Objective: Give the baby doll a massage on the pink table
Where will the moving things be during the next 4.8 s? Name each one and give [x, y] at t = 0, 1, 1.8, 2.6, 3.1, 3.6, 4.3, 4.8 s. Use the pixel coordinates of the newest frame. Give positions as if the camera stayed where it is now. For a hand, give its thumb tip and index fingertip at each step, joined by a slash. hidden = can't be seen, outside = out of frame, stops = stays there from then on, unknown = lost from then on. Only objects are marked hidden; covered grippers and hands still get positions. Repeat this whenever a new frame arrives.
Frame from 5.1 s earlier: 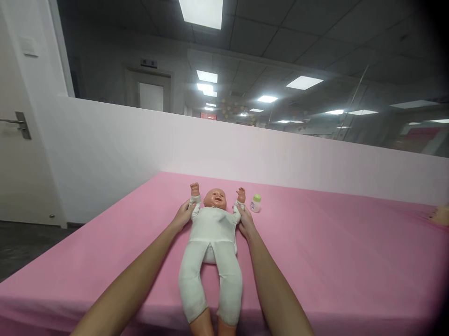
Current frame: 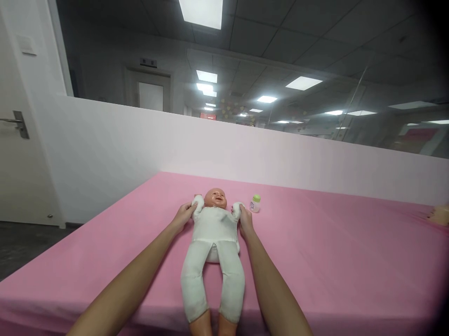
left hand: [200, 203]/[202, 207] [200, 203]/[201, 207] [201, 201]/[196, 198] [202, 203]/[196, 207] stops
right hand: [238, 205]/[235, 208] [239, 206]/[240, 202] [246, 202]/[251, 200] [248, 202]/[250, 202] [242, 201]/[244, 201] [249, 198]/[246, 205] [252, 197]/[252, 203] [243, 201]/[245, 200]

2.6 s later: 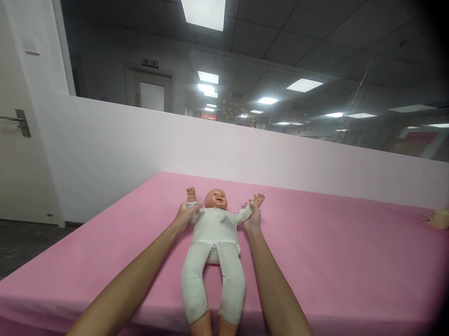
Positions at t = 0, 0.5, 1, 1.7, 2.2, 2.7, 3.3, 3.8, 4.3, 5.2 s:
right hand: [249, 203]/[251, 203] [243, 202]/[245, 202] [250, 199]/[247, 206] [253, 199]/[253, 204] [244, 202]/[246, 201] [245, 197]/[243, 198] [246, 201]/[244, 200] [239, 203]/[240, 201] [237, 205]/[240, 203] [238, 200]/[236, 202]

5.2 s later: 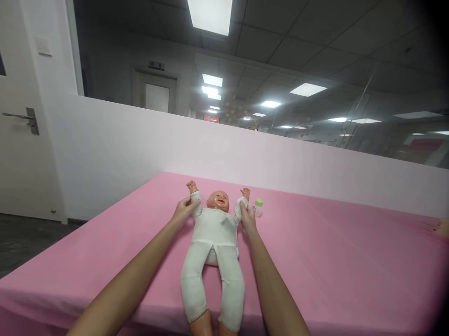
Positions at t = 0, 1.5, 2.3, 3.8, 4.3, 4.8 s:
baby doll in white onesie: [214, 238] [214, 239] [213, 238] hidden hidden [208, 228]
left hand: [201, 200]/[200, 202] [201, 202]/[194, 214] [197, 207]/[193, 210] unknown

